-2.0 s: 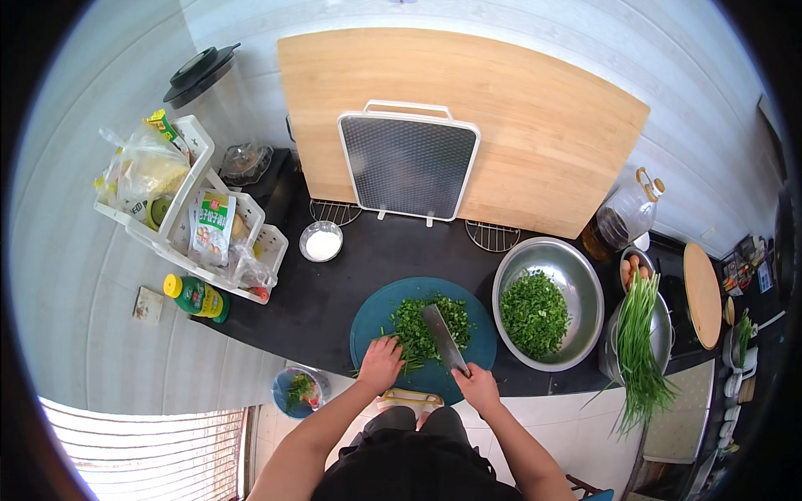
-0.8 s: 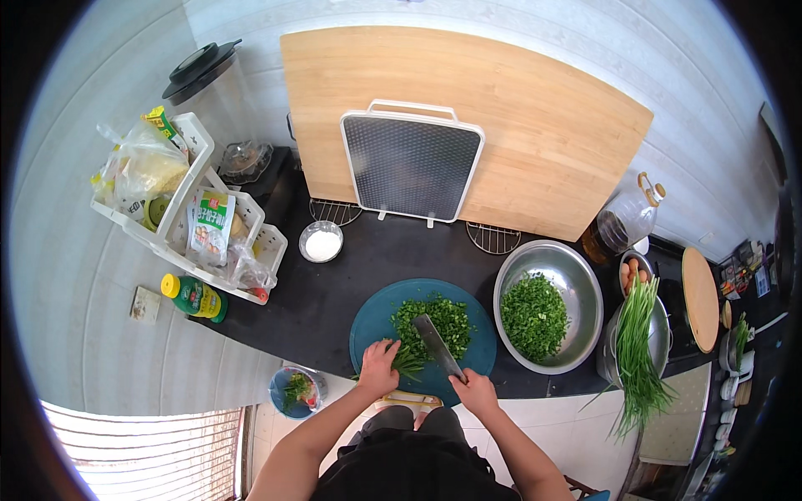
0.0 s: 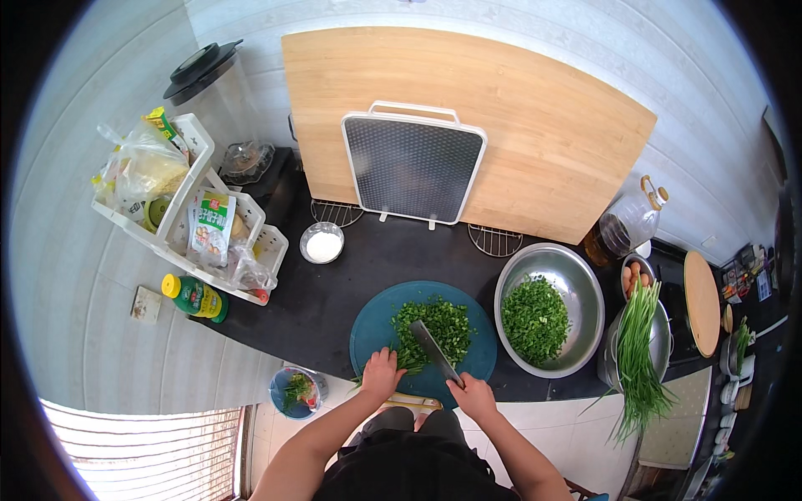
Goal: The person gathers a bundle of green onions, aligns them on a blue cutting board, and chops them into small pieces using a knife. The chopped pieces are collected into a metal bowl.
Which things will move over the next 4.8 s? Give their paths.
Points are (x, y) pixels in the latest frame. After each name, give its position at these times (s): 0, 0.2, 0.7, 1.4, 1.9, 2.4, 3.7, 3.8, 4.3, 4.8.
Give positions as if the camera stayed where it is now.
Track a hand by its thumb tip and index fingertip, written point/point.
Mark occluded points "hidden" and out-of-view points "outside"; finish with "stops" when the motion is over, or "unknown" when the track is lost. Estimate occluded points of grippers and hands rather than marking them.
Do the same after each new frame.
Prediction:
kitchen cleaver: (435, 352) (426, 358) (417, 359) (390, 346) (419, 354) (397, 347) (387, 335) (405, 323) (444, 335) (429, 348)
left hand: (404, 373)/(395, 353) (405, 369)/(397, 353) (404, 371)/(396, 352) (400, 375)/(402, 370) (402, 368)/(403, 361) (403, 374)/(405, 370) (399, 372)/(405, 363) (398, 368)/(404, 359) (420, 373)/(398, 344) (398, 369)/(397, 358)
right hand: (448, 382)/(462, 388) (442, 385)/(452, 389) (433, 384)/(445, 388) (409, 367)/(419, 374) (434, 378)/(444, 386) (416, 368)/(426, 377) (406, 357)/(415, 362) (411, 351)/(418, 357) (451, 364)/(458, 368) (444, 375)/(450, 375)

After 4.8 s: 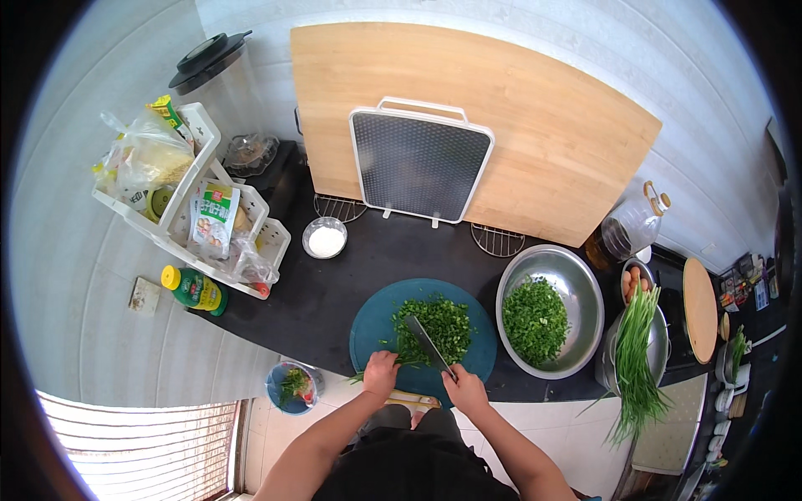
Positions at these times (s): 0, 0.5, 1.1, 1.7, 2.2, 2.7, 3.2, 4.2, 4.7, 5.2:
kitchen cleaver: (430, 346) (423, 352) (413, 354) (411, 346) (393, 334) (427, 340) (416, 351) (405, 357) (424, 331) (404, 358)
right hand: (443, 373)/(449, 374) (438, 376)/(443, 375) (425, 376)/(436, 384) (423, 369)/(435, 378) (410, 360)/(419, 366) (438, 366)/(449, 374) (429, 377)/(440, 384) (422, 380)/(431, 384) (431, 361)/(439, 368) (424, 381)/(430, 383)

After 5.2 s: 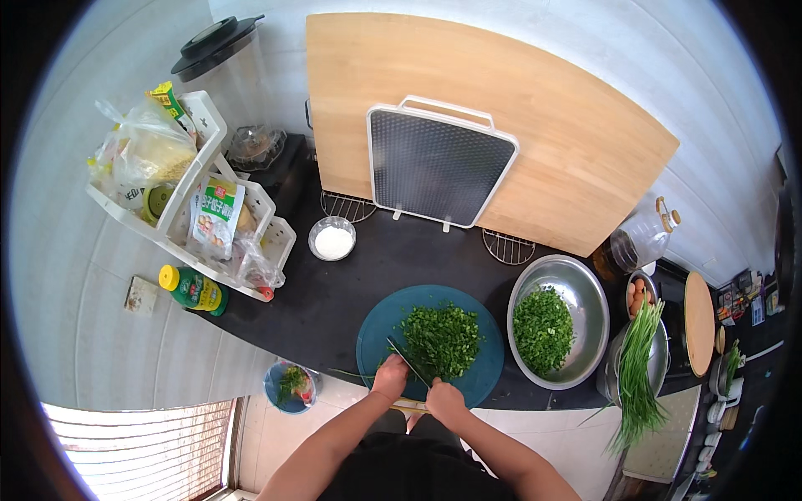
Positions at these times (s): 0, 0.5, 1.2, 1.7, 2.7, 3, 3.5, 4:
kitchen cleaver: (410, 363) (429, 332) (428, 350) (457, 338) (426, 359) (421, 362) (406, 337) (417, 362)
left hand: (404, 371)/(408, 367) (408, 374)/(411, 364) (408, 370)/(402, 360) (429, 372)/(433, 369) (405, 375)/(401, 362) (402, 373)/(402, 369) (400, 376)/(403, 371) (404, 371)/(409, 366)
right hand: (430, 387)/(435, 390) (437, 362)/(443, 367) (442, 379)/(450, 382) (461, 372)/(464, 376) (436, 387)/(446, 389) (433, 388)/(444, 393) (418, 367)/(425, 373) (433, 386)/(442, 390)

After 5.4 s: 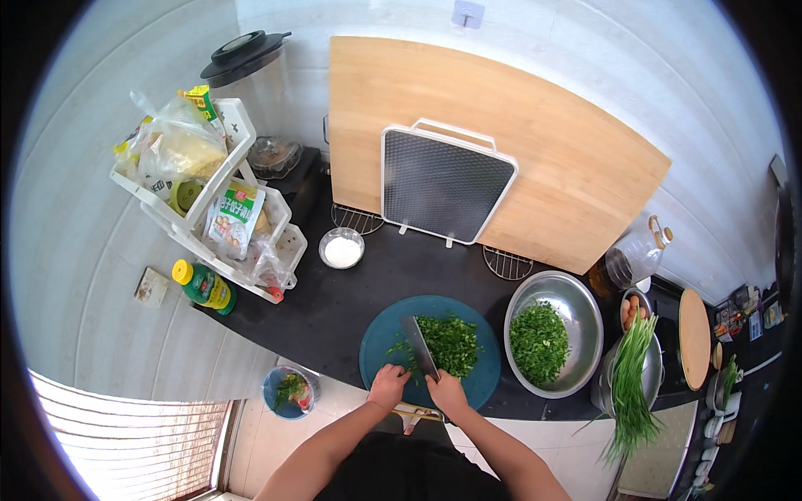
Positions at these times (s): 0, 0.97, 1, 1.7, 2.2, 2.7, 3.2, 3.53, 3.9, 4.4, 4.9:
kitchen cleaver: (420, 347) (412, 340) (415, 342) (404, 371) (420, 347) (423, 362) (411, 369) (399, 368) (415, 346) (394, 372) (423, 351)
left hand: (405, 380)/(408, 377) (403, 380)/(404, 378) (404, 377)/(404, 376) (400, 375)/(401, 375) (398, 374)/(402, 362) (391, 381)/(390, 369) (393, 377)/(393, 372) stops
right hand: (427, 376)/(434, 381) (418, 371)/(424, 376) (421, 372)/(426, 377) (422, 396)/(426, 396) (426, 378)/(432, 381) (434, 390)/(443, 396) (426, 394)/(434, 397) (414, 389)/(426, 394) (423, 374)/(429, 383) (413, 391)/(422, 395) (431, 380)/(438, 387)

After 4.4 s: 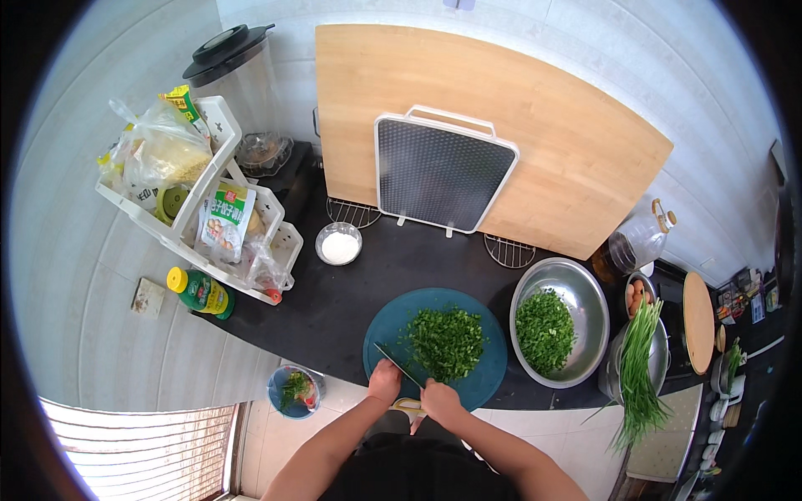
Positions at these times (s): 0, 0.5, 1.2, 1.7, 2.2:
kitchen cleaver: (400, 367) (428, 345) (397, 359) (422, 348) (411, 378)
right hand: (420, 386)/(430, 390) (438, 375)/(446, 381) (421, 386)/(428, 386) (431, 378)/(438, 384) (432, 398)/(441, 400)

